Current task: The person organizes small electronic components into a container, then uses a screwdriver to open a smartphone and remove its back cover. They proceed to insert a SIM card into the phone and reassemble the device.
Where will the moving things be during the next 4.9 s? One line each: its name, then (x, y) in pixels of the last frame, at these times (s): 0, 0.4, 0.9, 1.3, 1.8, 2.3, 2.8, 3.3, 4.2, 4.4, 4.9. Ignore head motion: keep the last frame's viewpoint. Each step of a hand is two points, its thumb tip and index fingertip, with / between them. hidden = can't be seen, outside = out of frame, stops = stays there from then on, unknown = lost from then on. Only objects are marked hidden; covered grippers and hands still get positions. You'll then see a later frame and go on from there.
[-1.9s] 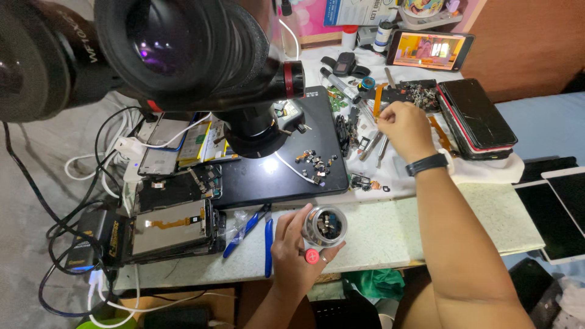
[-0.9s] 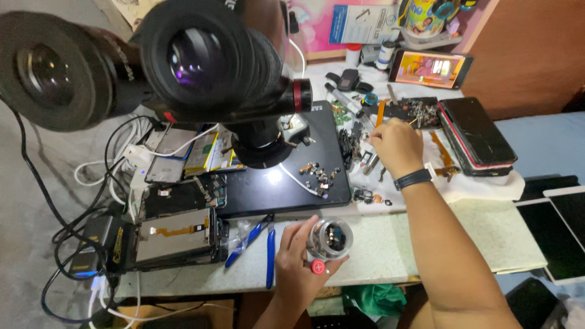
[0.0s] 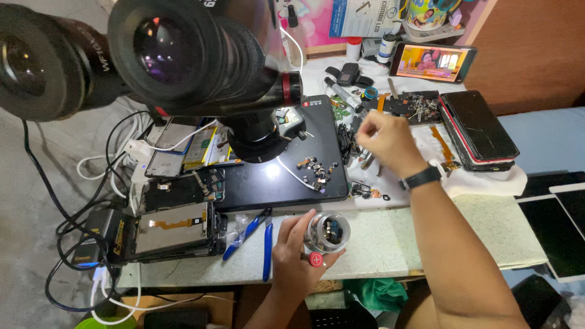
small clear jar with blue label: (327, 233) (328, 244) (335, 247) (335, 247) (334, 247) (334, 247) (334, 244) (325, 247) (317, 237) (318, 231) (323, 222)
red-capped precision screwdriver: (314, 259) (312, 272) (320, 274) (320, 274) (319, 275) (320, 275) (321, 272) (307, 275) (298, 263) (300, 249) (308, 233)
left hand: (341, 252)/(312, 211) (348, 266)/(318, 219) (350, 269)/(323, 222) (349, 269)/(323, 221) (349, 269)/(322, 222) (349, 269)/(322, 223) (348, 267)/(322, 221) (344, 264)/(311, 220) (342, 259)/(306, 221) (341, 250)/(305, 213) (342, 241)/(311, 206)
right hand: (359, 134)/(363, 134) (356, 138)/(353, 132) (360, 147)/(353, 135) (367, 136)/(363, 129) (369, 132)/(366, 125) (371, 129)/(370, 120) (360, 139)/(355, 124) (310, 186)/(314, 181) (325, 176)/(305, 164) (321, 170)/(311, 166) (334, 177)/(326, 169)

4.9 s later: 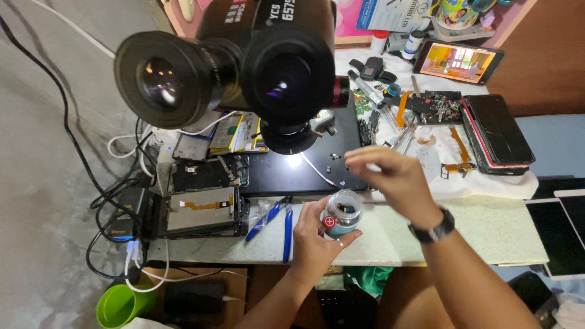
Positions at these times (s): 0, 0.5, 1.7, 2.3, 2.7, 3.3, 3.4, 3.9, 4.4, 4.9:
bunch of small electronic components: (351, 164) (346, 204) hidden hidden hidden hidden hidden hidden hidden hidden
small dark camera module: (335, 156) (335, 156) (335, 156) (335, 156) (335, 156) (345, 156) (346, 156) (354, 155) (346, 206) hidden
right hand: (357, 172)/(350, 164) (360, 226)/(341, 203) (303, 132)/(305, 125) (369, 215)/(355, 201) (345, 170)/(333, 158) (361, 180)/(341, 167) (361, 177)/(343, 166) (360, 157)/(355, 153) (359, 215)/(347, 205) (372, 169)/(360, 166)

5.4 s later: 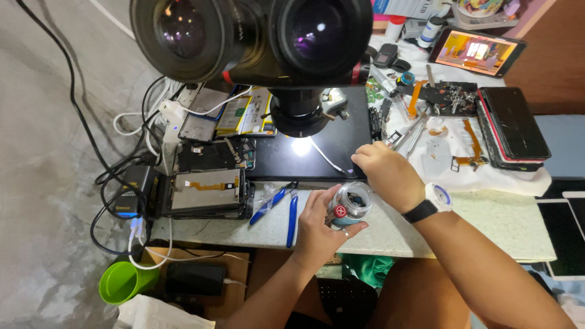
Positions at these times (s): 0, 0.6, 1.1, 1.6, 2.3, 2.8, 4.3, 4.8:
small clear jar with blue label: (350, 205) (350, 204) (346, 207) (351, 208) (356, 28) (343, 46) stops
red-capped precision screwdriver: (338, 212) (338, 211) (337, 212) (333, 222) (330, 203) (315, 202) (336, 203) (342, 206)
left hand: (365, 227)/(340, 186) (363, 226)/(339, 186) (362, 228)/(339, 187) (359, 231)/(340, 188) (334, 205)/(334, 192) (317, 207)/(315, 199) (334, 196)/(338, 193) (340, 199)/(344, 196)
right hand: (371, 167)/(356, 160) (365, 159)/(358, 152) (370, 209)/(355, 193) (346, 227)/(352, 181) (345, 32)/(356, 7) (377, 63)/(384, 49) unknown

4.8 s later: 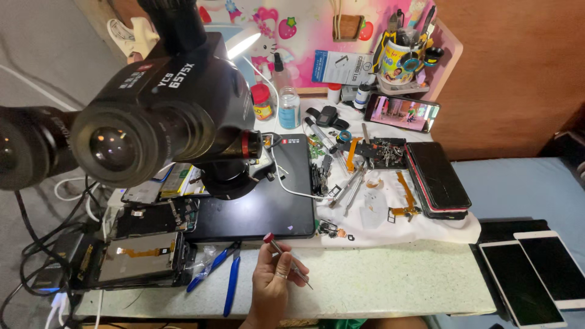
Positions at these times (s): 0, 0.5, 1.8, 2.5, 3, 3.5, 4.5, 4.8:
black smartphone with loose screen: hidden hidden (355, 229) (338, 245) (335, 253) (343, 253) stops
left hand: (286, 253)/(291, 249) (286, 254)/(290, 249) (300, 259)/(301, 256) (317, 277)/(302, 236) (323, 295)/(317, 251) (318, 284)/(319, 253) (313, 270)/(318, 255) (316, 278)/(316, 255)

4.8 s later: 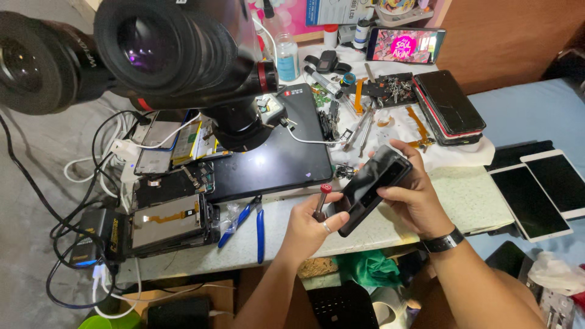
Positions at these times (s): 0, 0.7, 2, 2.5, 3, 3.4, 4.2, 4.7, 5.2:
red-capped precision screwdriver: (322, 201) (337, 221) (314, 201) (267, 212) (253, 216) (245, 226) (235, 232) (269, 250) (271, 250)
black smartphone with loose screen: (371, 190) (373, 200) (366, 201) (363, 205) (360, 208) (357, 204) (355, 207) (352, 206) (351, 208)
left hand: (344, 218)/(340, 199) (350, 234)/(345, 198) (318, 181)/(314, 170) (282, 193)/(278, 197) (272, 203)/(266, 201) (259, 208)/(255, 203) (251, 209)/(256, 219) (276, 219)/(265, 214) (277, 219)/(265, 211)
right hand: (382, 195)/(391, 142) (406, 188)/(396, 164) (395, 182)/(385, 175) (386, 186)/(380, 182) (385, 236)/(367, 185) (384, 231)/(369, 177) (383, 236)/(370, 181) (387, 235)/(374, 173) (388, 237)/(375, 171)

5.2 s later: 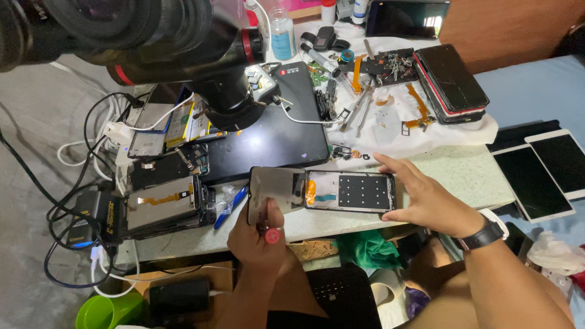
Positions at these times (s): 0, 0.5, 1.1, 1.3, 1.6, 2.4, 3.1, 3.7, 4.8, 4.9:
red-capped precision screwdriver: (268, 232) (274, 232) (279, 228) (279, 230) (281, 227) (290, 225) (361, 245) (335, 221) (304, 220) (302, 222)
left hand: (274, 201)/(262, 194) (280, 201)/(269, 194) (283, 200)/(275, 190) (284, 201)/(274, 191) (285, 200)/(276, 188) (294, 198)/(288, 191) (348, 231)/(351, 222) (329, 209)/(331, 190) (310, 213)/(306, 203) (320, 213)/(311, 209)
right hand: (388, 221)/(376, 153) (370, 194)/(366, 178) (343, 198)/(347, 194) (342, 196)/(345, 189) (342, 195)/(344, 192) (385, 220)/(387, 171) (388, 193)/(382, 173) (384, 199)/(379, 181) (388, 199)/(383, 189) (392, 190)/(392, 170)

